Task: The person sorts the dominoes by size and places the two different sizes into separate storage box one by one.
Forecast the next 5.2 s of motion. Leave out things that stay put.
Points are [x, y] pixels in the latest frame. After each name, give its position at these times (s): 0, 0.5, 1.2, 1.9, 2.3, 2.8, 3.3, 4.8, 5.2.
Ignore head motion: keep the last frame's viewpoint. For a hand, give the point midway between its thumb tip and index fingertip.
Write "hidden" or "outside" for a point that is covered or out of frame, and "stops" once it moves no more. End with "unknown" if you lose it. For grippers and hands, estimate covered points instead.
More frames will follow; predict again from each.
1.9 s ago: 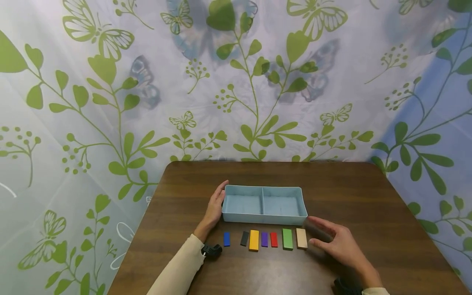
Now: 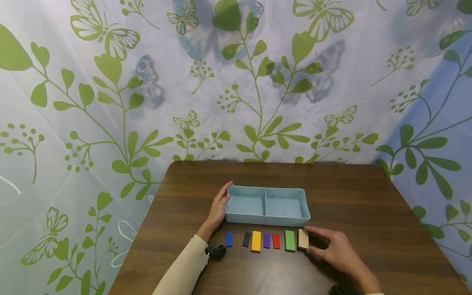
large tan wooden domino: [303, 239] [307, 230] [303, 209] [283, 202] [273, 203] [270, 205] stops
right hand: [309, 240] [313, 231] [309, 210] [289, 204] [278, 203] [274, 204] [273, 206] [300, 215] [305, 229]

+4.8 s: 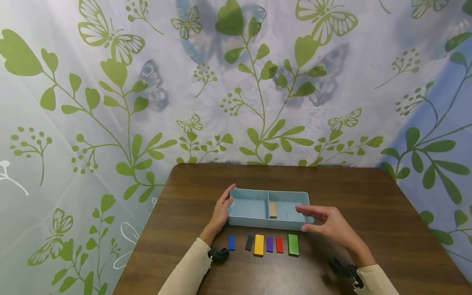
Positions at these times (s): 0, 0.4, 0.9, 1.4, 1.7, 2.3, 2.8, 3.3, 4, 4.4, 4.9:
large green domino: [294, 245] [294, 245] [294, 245] [294, 245] [294, 245] [295, 243] [297, 239] [301, 228] [299, 213] [291, 206] [284, 205]
right hand: [303, 219] [309, 233] [304, 244] [299, 245] [298, 245] [300, 244] [302, 240] [308, 229] [304, 215] [296, 207] [289, 205]

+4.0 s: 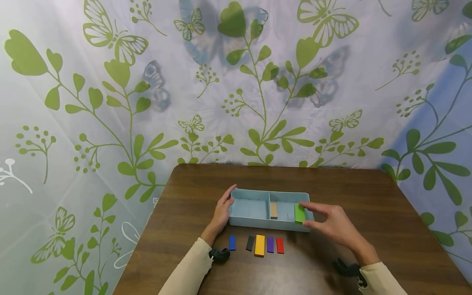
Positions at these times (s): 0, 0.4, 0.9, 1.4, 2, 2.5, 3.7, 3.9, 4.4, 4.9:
large green domino: [299, 213] [292, 207] [285, 205] [282, 207] [281, 210] stops
right hand: [305, 215] [297, 207] [290, 205] [286, 207] [283, 209] [283, 211] [285, 209] [286, 210] [289, 218] [282, 233]

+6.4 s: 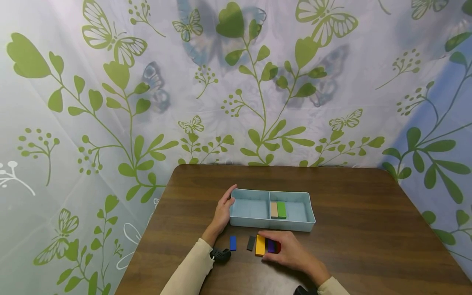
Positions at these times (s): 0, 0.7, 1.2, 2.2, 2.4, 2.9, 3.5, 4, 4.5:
large yellow domino: [260, 245] [260, 244] [266, 239] [290, 213] [293, 210] [293, 208] [290, 208] stops
right hand: [264, 246] [263, 244] [270, 239] [295, 214] [297, 210] [297, 209] [293, 208] [292, 208] [291, 211]

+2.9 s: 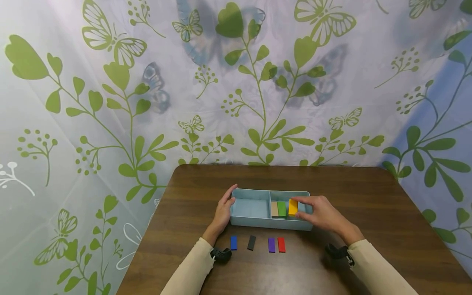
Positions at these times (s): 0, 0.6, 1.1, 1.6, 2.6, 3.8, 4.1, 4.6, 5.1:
left hand: [238, 192] [238, 192] [238, 192] [238, 192] [236, 191] [229, 216] [231, 228] [237, 239] [239, 242]
right hand: [297, 208] [294, 207] [292, 208] [291, 210] [290, 208] [318, 188] [318, 190] [313, 193] [313, 193]

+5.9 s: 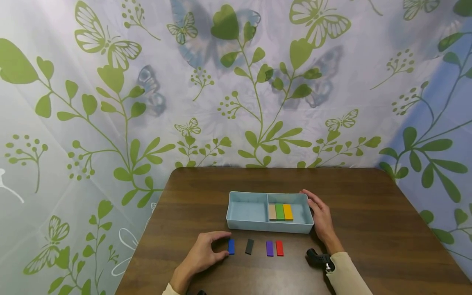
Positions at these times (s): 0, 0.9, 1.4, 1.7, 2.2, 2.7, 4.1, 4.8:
small blue domino: [232, 247] [232, 247] [232, 246] [232, 244] [231, 239] [233, 232] [254, 208] [262, 207]
left hand: [233, 245] [235, 247] [235, 247] [236, 245] [234, 240] [236, 233] [257, 209] [267, 208]

